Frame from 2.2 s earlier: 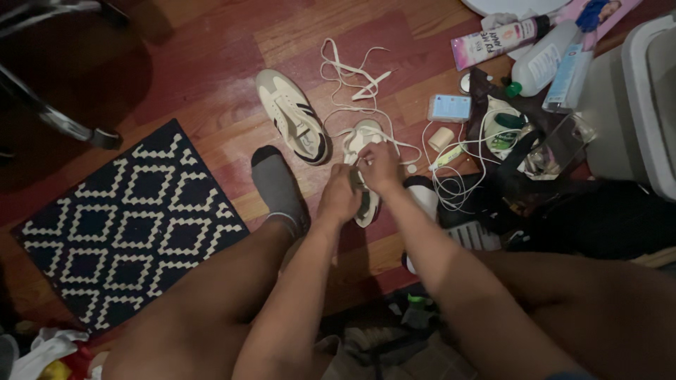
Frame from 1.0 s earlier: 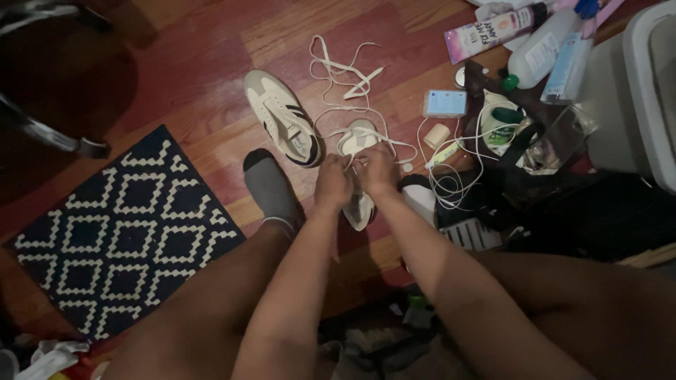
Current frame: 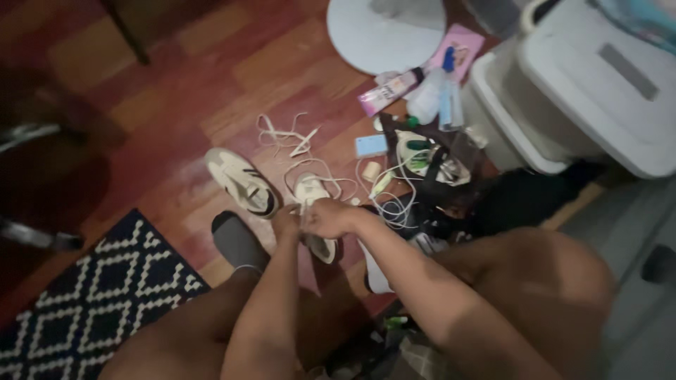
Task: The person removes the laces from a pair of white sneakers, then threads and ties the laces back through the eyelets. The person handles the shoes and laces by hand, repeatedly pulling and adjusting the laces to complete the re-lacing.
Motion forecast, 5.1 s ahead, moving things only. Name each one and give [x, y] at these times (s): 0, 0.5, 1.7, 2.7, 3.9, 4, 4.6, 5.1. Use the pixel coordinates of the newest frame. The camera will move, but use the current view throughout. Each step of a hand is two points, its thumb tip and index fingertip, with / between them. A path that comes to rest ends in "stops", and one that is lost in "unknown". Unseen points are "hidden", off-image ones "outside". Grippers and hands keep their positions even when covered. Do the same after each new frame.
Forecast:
white shoelace: [314, 192] [305, 208] [307, 223] [324, 193] [320, 209] [319, 209] [322, 209] [316, 202]
left hand: [298, 213]/[297, 202] [289, 203]/[296, 210] [274, 246]/[258, 249] [306, 221]/[299, 215] [304, 239]/[303, 229] [300, 230]/[303, 224] [302, 239]/[306, 230] [314, 244]/[317, 241]
right hand: [304, 228]/[313, 230] [315, 202]/[317, 207] [318, 224]/[328, 226] [337, 146]/[336, 149] [316, 183]/[320, 185] [312, 182]/[311, 186] [319, 178]/[326, 180] [300, 179]/[302, 175]

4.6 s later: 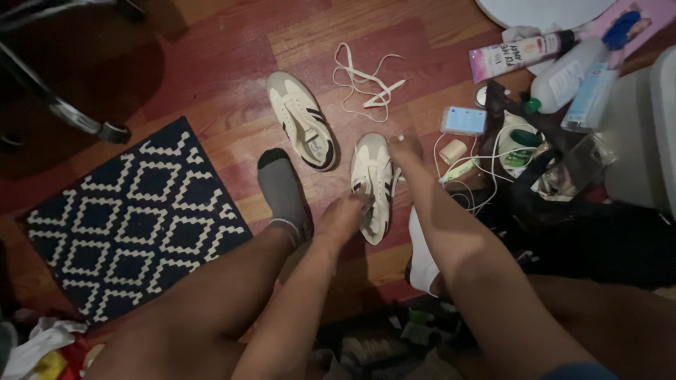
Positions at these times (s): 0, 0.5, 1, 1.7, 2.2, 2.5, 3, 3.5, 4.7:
white shoelace: [386, 177] [384, 168] [373, 181] [342, 174] [331, 162] [337, 171] [349, 173] [326, 248] [359, 158]
left hand: [358, 209]/[364, 199] [368, 217]/[371, 213] [347, 163]/[357, 175] [301, 124]/[311, 146] [291, 112]/[301, 134] [300, 127]/[299, 142] [304, 139]/[317, 150] [266, 165]/[294, 151] [359, 201]/[348, 186]
right hand: [391, 138]/[397, 141] [372, 135]/[375, 130] [397, 192]/[396, 190] [369, 205]/[387, 194] [371, 191]/[392, 179] [379, 185]/[389, 190] [377, 147]/[380, 157] [373, 123]/[379, 141] [378, 169]/[384, 182]

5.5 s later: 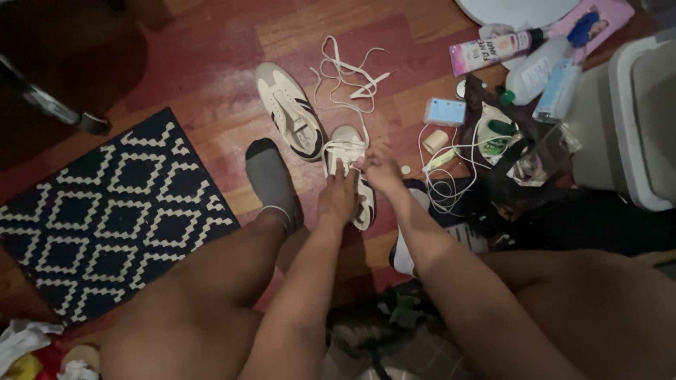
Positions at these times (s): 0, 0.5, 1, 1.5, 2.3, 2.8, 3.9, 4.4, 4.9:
white sneaker with black stripes: [352, 177] [356, 180] [358, 181] [358, 184] [358, 189] [355, 189] [356, 193] [350, 204] [350, 204]
white shoelace: [354, 146] [354, 146] [354, 146] [359, 151] [363, 158] [363, 162] [359, 170] [354, 144] [338, 176]
left hand: [363, 200]/[355, 170] [365, 204]/[354, 157] [370, 207]/[353, 155] [368, 188]/[352, 167] [347, 173]/[344, 169] [358, 198]/[358, 161] [349, 194]/[335, 190] [295, 93]/[300, 98] [247, 23]/[253, 28]
right hand: [362, 159]/[364, 158] [362, 184]/[366, 182] [359, 190]/[364, 188] [366, 183]/[372, 180] [364, 194]/[367, 185] [361, 194]/[366, 188] [392, 98]/[381, 103] [404, 40]/[388, 48] [368, 40]/[357, 42]

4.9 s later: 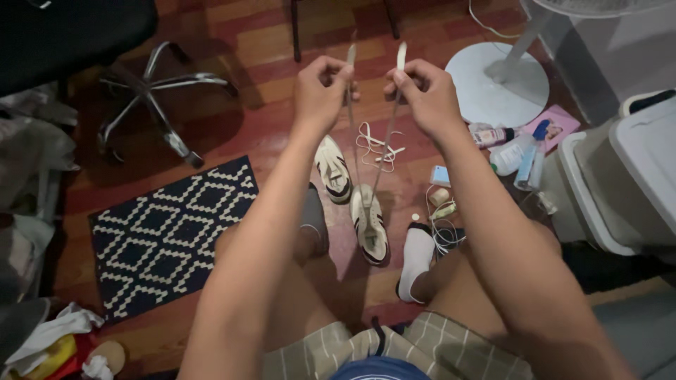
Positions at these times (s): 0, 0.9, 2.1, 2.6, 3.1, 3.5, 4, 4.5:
white sneaker with black stripes: [370, 224] [370, 224] [367, 206] [370, 207] [370, 207] [370, 207] [368, 204] [368, 211]
white shoelace: [370, 158] [366, 160] [366, 187] [369, 184] [362, 173] [387, 187] [384, 191] [384, 193]
left hand: [348, 67]/[348, 71] [347, 57]/[346, 61] [365, 195]/[362, 182] [359, 160]/[364, 156] [326, 130]/[331, 123] [378, 184]/[385, 183] [367, 211]/[355, 197] [358, 211]/[358, 207]
right hand: [394, 73]/[389, 77] [384, 56]/[377, 64] [370, 201]/[375, 199] [367, 186]/[365, 185] [386, 191]/[386, 197] [388, 160]/[382, 162] [393, 162]/[392, 158] [370, 209]/[366, 206]

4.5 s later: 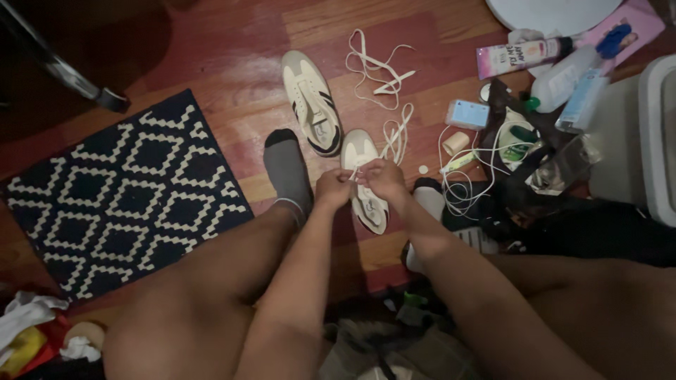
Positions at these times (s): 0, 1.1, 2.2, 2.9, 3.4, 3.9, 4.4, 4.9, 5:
white shoelace: [386, 153] [382, 149] [382, 161] [367, 163] [362, 167] [367, 162] [342, 142] [334, 155] [346, 154]
left hand: [351, 181]/[351, 174] [339, 160]/[342, 164] [354, 179]/[353, 172] [339, 166]/[338, 169] [336, 179]/[332, 176] [365, 157]/[370, 153] [305, 113]/[315, 120] [296, 116]/[308, 131] [337, 131]/[337, 133]
right hand: [367, 175]/[362, 171] [360, 184]/[368, 171] [368, 194]/[385, 183] [371, 184]/[380, 161] [385, 177]/[385, 175] [375, 144]/[376, 144] [382, 131]/[385, 133] [369, 156]/[370, 159] [358, 156]/[363, 141]

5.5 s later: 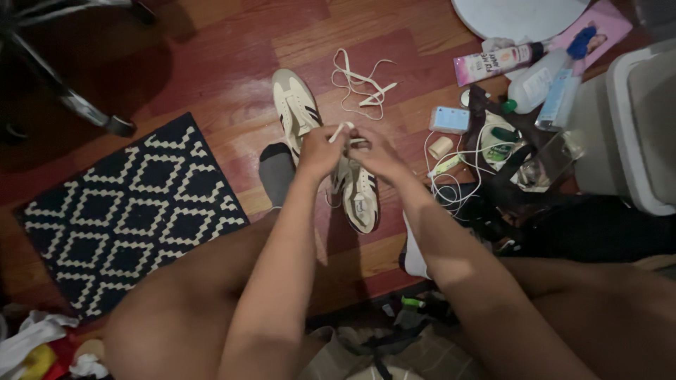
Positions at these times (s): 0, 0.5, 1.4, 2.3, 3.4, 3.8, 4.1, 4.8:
white shoelace: [342, 142] [328, 147] [359, 158] [340, 164] [333, 164] [329, 167] [327, 167] [371, 154]
left hand: [346, 130]/[349, 131] [284, 132]/[286, 133] [362, 165]/[363, 150] [353, 171]/[354, 170] [355, 169]/[355, 170] [359, 168]/[359, 168] [360, 171]/[360, 170] [359, 190]/[351, 167]
right hand: [351, 153]/[348, 133] [372, 146]/[369, 156] [362, 158]/[370, 150] [363, 188]/[371, 170] [376, 178]/[368, 165] [378, 178]/[368, 164] [373, 170]/[369, 164] [386, 83]/[387, 80]

